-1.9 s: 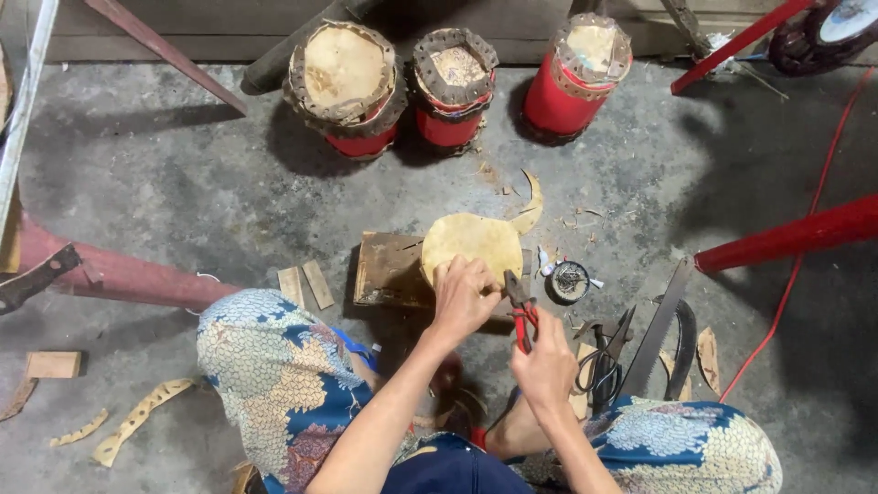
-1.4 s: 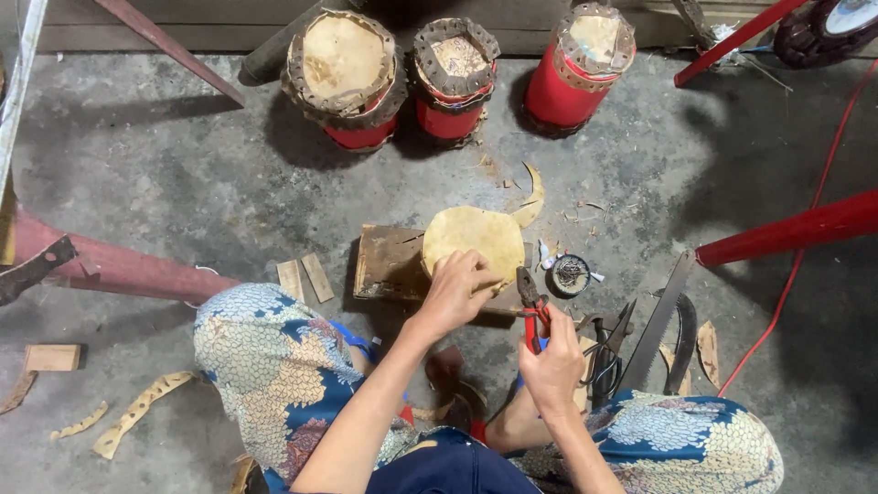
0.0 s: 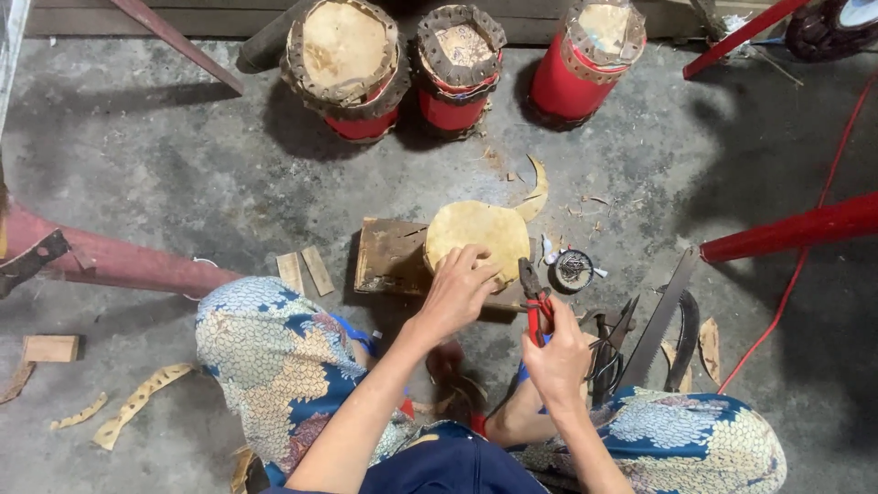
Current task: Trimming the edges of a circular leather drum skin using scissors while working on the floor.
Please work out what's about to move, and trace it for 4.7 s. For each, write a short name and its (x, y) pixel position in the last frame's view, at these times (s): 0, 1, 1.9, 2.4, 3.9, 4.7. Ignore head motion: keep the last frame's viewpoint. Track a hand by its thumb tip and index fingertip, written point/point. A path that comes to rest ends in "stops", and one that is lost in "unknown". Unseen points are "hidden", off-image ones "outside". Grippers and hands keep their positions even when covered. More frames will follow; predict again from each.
red-handled pliers: (535, 299) (582, 310) (520, 289) (514, 300) stops
left hand: (493, 287)/(502, 270) (488, 283)/(499, 248) (485, 300)/(500, 250) (496, 295)/(503, 252) stops
right hand: (530, 333)/(543, 299) (567, 322)/(586, 298) (505, 313)/(524, 295) (531, 277)/(534, 271) (613, 270)/(596, 274) (581, 305)/(576, 303)

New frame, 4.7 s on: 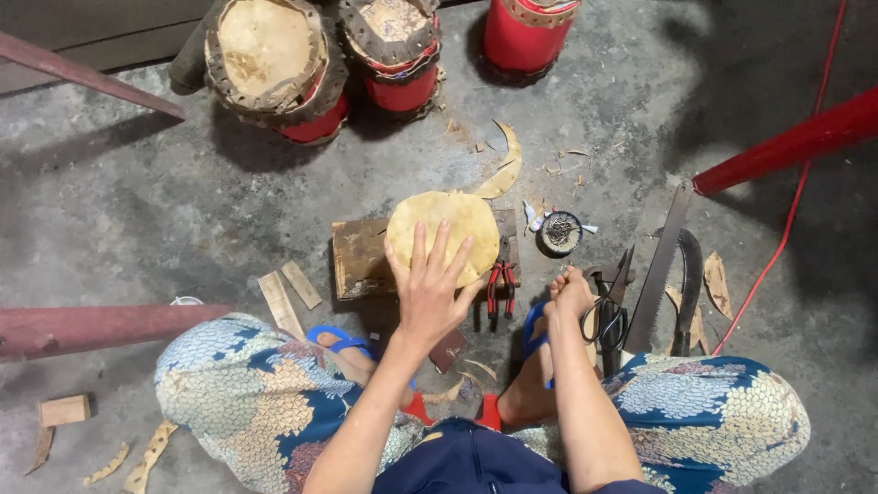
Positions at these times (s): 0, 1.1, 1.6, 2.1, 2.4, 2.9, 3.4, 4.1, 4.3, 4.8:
left hand: (484, 280)/(473, 237) (488, 277)/(488, 234) stops
right hand: (577, 269)/(571, 267) (559, 251)/(554, 235) (561, 247)/(558, 240) (562, 249)/(558, 230) (570, 244)/(564, 229) (572, 241)/(568, 238) (567, 233)/(570, 231) (572, 233)/(571, 234) (569, 237)/(572, 234) (574, 222)/(579, 225)

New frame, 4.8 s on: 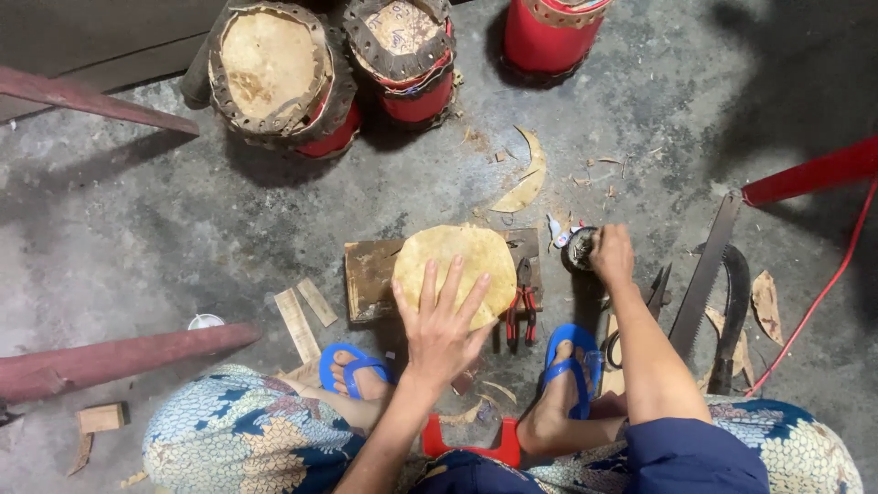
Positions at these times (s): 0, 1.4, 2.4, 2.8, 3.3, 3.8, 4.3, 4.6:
small bunch of nails: hidden hidden (454, 385) (446, 384) (499, 372) (576, 278) hidden hidden
single small nail: hidden hidden hidden hidden (596, 362) (758, 352) (762, 356) (704, 331)
left hand: (496, 314)/(492, 276) (442, 321)/(483, 286) (426, 345)/(480, 294) (429, 348)/(477, 293) (479, 333)/(524, 306) (569, 259)/(581, 259) (560, 218)/(574, 225) (629, 329)/(639, 316)
right hand: (596, 236)/(601, 239) (454, 378)/(436, 370) (461, 421)/(466, 412) (480, 413)/(477, 410) (622, 350)/(617, 332) (777, 377)/(776, 352) (770, 373)/(775, 355) (719, 342)/(723, 323)

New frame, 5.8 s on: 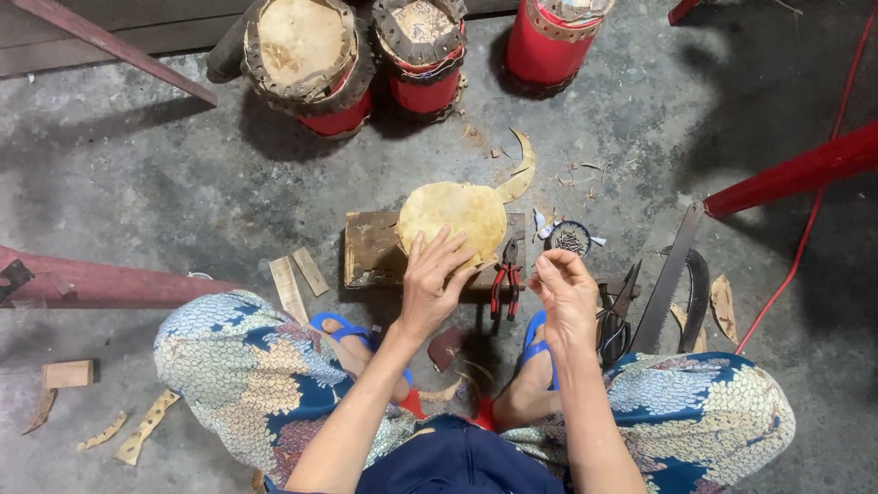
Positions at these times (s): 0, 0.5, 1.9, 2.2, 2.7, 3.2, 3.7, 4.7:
red-handled pliers: (508, 274) (508, 274) (508, 274) (508, 274) (508, 274) (509, 276) (526, 281) (507, 288)
single small nail: (539, 261) (511, 263) (482, 264) (482, 265) hidden hidden hidden hidden
left hand: (479, 268)/(475, 250) (484, 274)/(479, 261) (483, 272)/(484, 264) (483, 270)/(482, 264) (484, 268)/(484, 264) (483, 268)/(481, 268) stops
right hand: (540, 260)/(546, 255) (515, 261)/(521, 257) (487, 264)/(483, 265) (494, 272)/(482, 265) (543, 268)/(547, 249) (492, 300)/(531, 271) (516, 323)/(541, 272) (517, 327)/(528, 274)

